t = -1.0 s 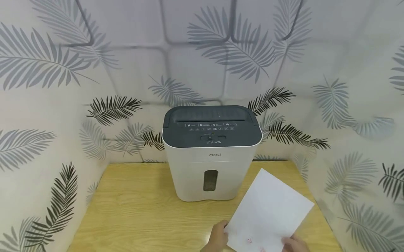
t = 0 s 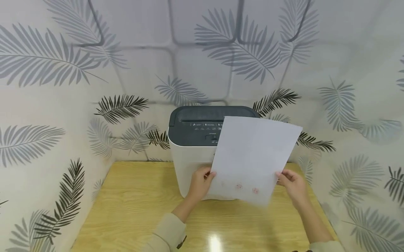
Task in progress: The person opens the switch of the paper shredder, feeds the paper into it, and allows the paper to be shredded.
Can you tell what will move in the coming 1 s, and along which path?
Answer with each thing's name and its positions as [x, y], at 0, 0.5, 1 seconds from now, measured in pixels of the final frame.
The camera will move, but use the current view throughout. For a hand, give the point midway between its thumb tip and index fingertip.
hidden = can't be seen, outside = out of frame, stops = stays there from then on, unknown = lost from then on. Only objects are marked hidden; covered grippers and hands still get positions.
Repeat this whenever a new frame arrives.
white printed sheet of paper: [252, 158] [247, 122] [247, 77]
left hand: [216, 169] [208, 146] [197, 114]
right hand: [270, 169] [271, 137] [271, 106]

